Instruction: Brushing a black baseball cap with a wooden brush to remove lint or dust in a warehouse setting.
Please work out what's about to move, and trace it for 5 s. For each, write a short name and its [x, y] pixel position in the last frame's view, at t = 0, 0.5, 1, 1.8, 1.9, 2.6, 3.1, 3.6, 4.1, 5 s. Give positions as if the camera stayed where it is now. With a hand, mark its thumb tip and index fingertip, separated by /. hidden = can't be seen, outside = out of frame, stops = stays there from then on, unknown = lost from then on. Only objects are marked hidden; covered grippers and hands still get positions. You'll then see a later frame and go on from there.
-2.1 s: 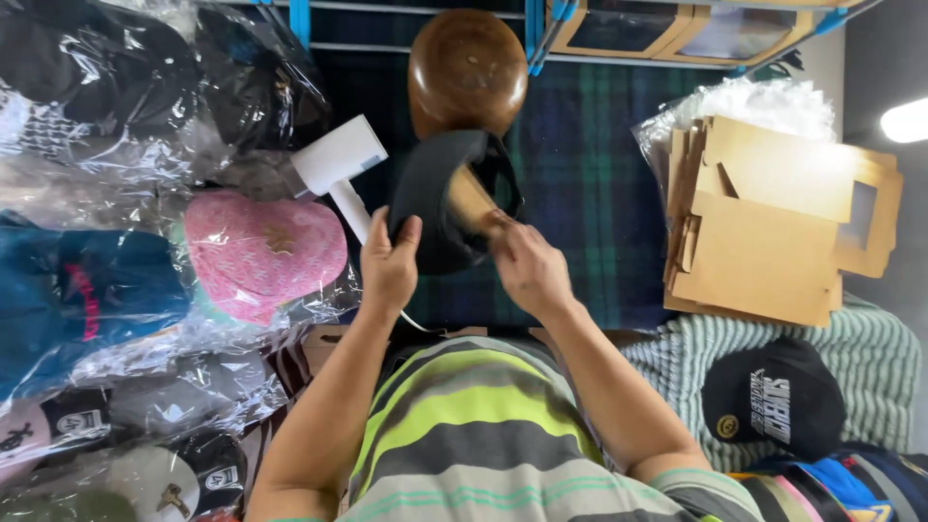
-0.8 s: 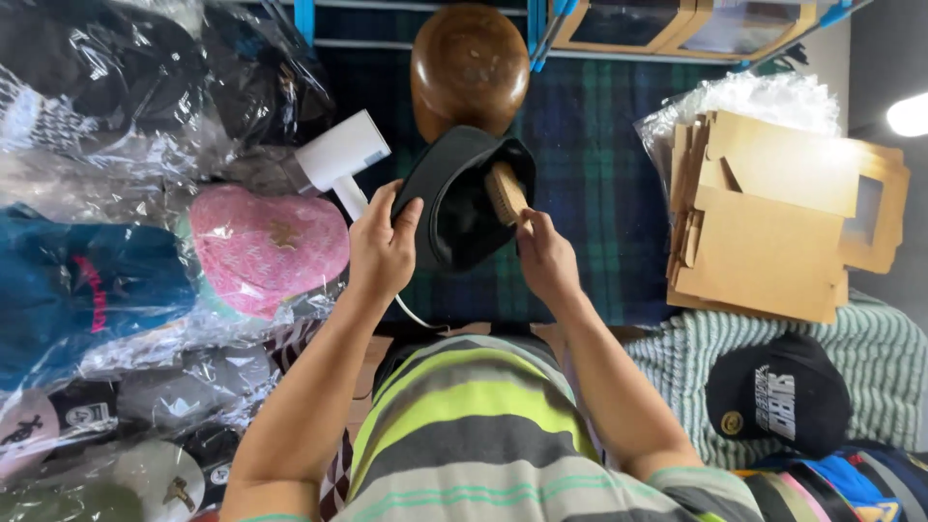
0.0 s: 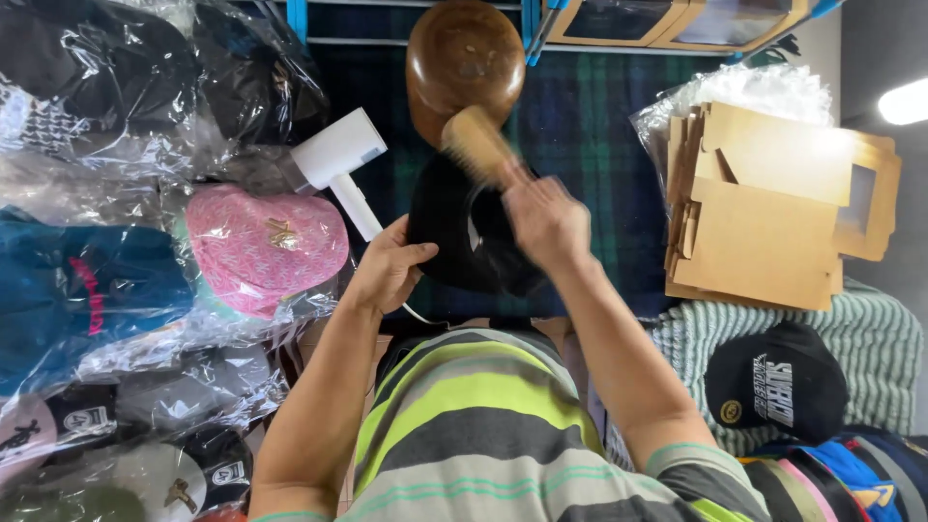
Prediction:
black baseball cap with orange logo: [471, 225] [485, 220] [484, 226] [433, 181] [455, 186] [446, 165] [475, 176] [477, 169] [432, 169] [470, 210]
wooden brush: [484, 151] [450, 212] [572, 139] [517, 202] [508, 185] [528, 195] [471, 250] [468, 247] [544, 209] [576, 187]
left hand: [446, 252]/[443, 218] [439, 254]/[434, 220] [417, 235]/[422, 220] [371, 198]/[376, 187] [391, 204]/[395, 193] [378, 157]/[377, 148] [450, 117]/[450, 103] [446, 146]/[443, 124] [383, 149]/[376, 133] [462, 297]/[480, 294]
right hand: [514, 190]/[505, 179] [489, 251]/[477, 237] [577, 182]/[587, 151] [544, 240]/[538, 220] [525, 216]/[517, 202] [544, 236]/[543, 216] [508, 262]/[489, 248] [482, 262]/[479, 249] [566, 244]/[570, 224] [529, 168]/[524, 139]

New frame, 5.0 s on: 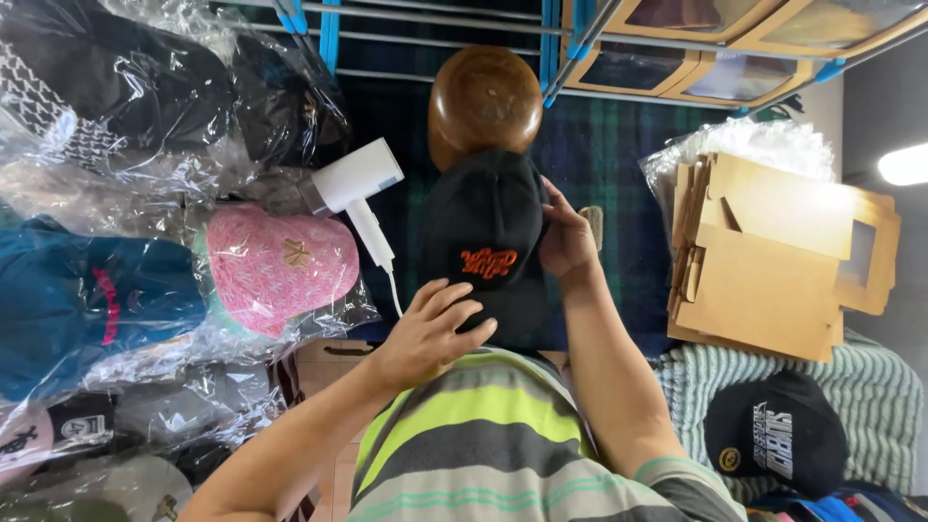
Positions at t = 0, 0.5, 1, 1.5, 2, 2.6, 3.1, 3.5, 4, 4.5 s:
black baseball cap with orange logo: [486, 244] [489, 219] [494, 160] [488, 121] [491, 161] [483, 216] stops
left hand: [476, 329]/[494, 328] [415, 166]/[431, 166] [443, 99]/[440, 84] [444, 56]/[448, 53] [433, 112]/[438, 103] [427, 169]/[431, 149] [408, 217]/[404, 207] [430, 259]/[425, 245] [473, 162]/[467, 137] [456, 154]/[459, 147]
right hand: [544, 206]/[541, 178] [556, 186]/[542, 165] [550, 110]/[549, 99] [552, 66]/[542, 56] [525, 157]/[546, 115] [542, 168]/[535, 145] [555, 210]/[549, 198] [516, 266]/[524, 251] [495, 176]/[504, 144] [500, 163]/[508, 141]

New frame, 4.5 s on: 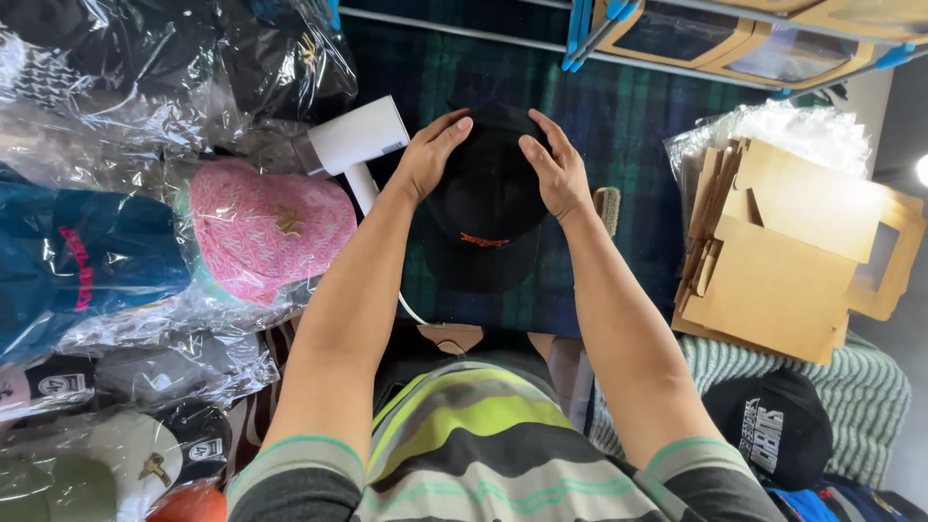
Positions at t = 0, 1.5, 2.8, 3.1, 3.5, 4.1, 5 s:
black baseball cap with orange logo: [489, 196] [494, 192] [503, 199] [503, 195] [503, 193] [503, 191] [502, 178]
wooden brush: [608, 213] [550, 120] [510, 198] [564, 150] [572, 224] [566, 179] [498, 118]
left hand: [470, 121]/[473, 112] [508, 235]/[450, 159] [457, 184]/[445, 142] [458, 178]/[448, 137] [460, 179]/[448, 136] [456, 177]/[447, 137] [470, 162]/[461, 119]
right hand: [519, 136]/[529, 109] [564, 162]/[575, 134] [535, 241]/[541, 211] [579, 166]/[573, 168] [572, 256]/[568, 246] [579, 197]/[576, 196] [483, 214]/[484, 201]

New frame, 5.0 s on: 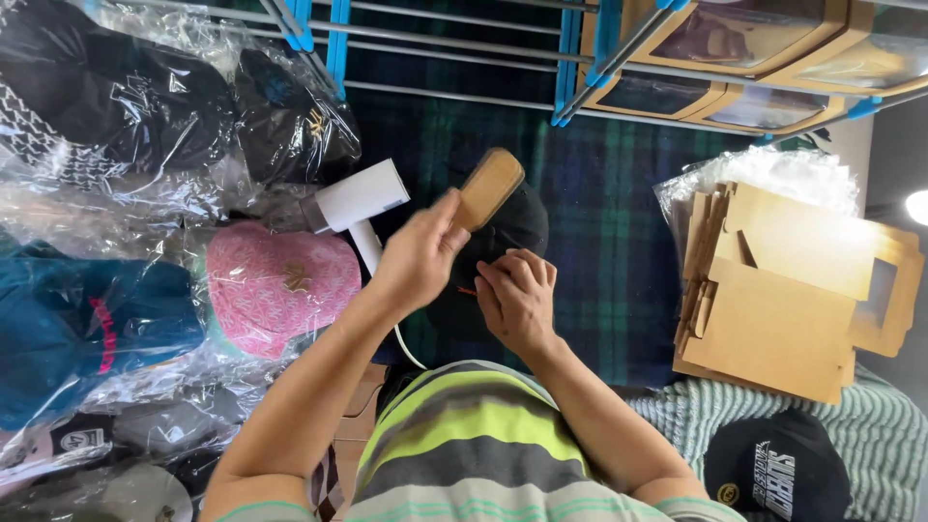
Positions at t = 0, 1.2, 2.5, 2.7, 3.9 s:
wooden brush: [486, 193] [552, 184] [409, 242] [402, 261] [407, 263]
left hand: [463, 230]/[454, 190] [532, 175]/[520, 186] [400, 271]/[402, 254] [397, 286]/[395, 272] [403, 291]/[397, 273]
right hand: [476, 277]/[477, 266] [461, 276]/[460, 272] [510, 191]/[523, 173] [510, 193]/[523, 176] [519, 191]/[522, 177]

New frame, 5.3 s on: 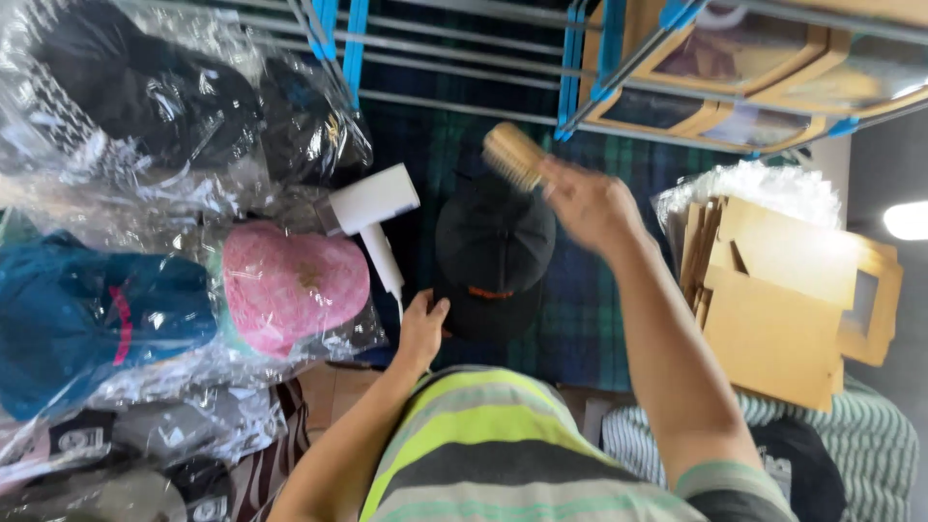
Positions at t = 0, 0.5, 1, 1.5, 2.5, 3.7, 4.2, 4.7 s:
wooden brush: [519, 160] [549, 196] [558, 184] [564, 218] [534, 209] [550, 234] [509, 172] [557, 272]
left hand: [446, 298]/[440, 292] [444, 299]/[432, 294] [482, 227]/[469, 190] [469, 209]/[461, 182] [474, 183]/[474, 180] [445, 313]/[444, 308] stops
right hand: [551, 187]/[543, 164] [564, 192]/[585, 209] [583, 216]/[578, 204] [585, 261]/[581, 249] [558, 248]/[560, 225] [574, 284]/[574, 262] [544, 192]/[536, 183] [568, 298]/[562, 289]

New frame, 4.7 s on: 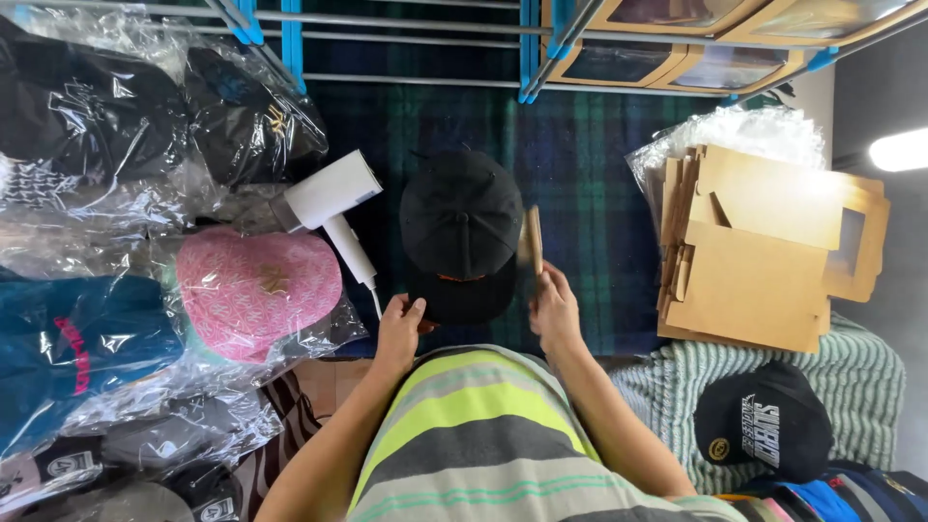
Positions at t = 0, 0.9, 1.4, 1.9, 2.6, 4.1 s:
wooden brush: [532, 246] [546, 244] [526, 197] [544, 213] [419, 136] [381, 248]
left hand: [421, 299]/[421, 297] [413, 221]/[398, 190] [413, 218]/[397, 190] [443, 263]/[422, 225] [403, 163]/[389, 144] [376, 269]/[378, 268]
right hand: [546, 272]/[540, 263] [562, 273]/[554, 266] [546, 215]/[534, 218] [546, 267]/[560, 252] [453, 246]/[451, 235] [433, 246]/[469, 184]

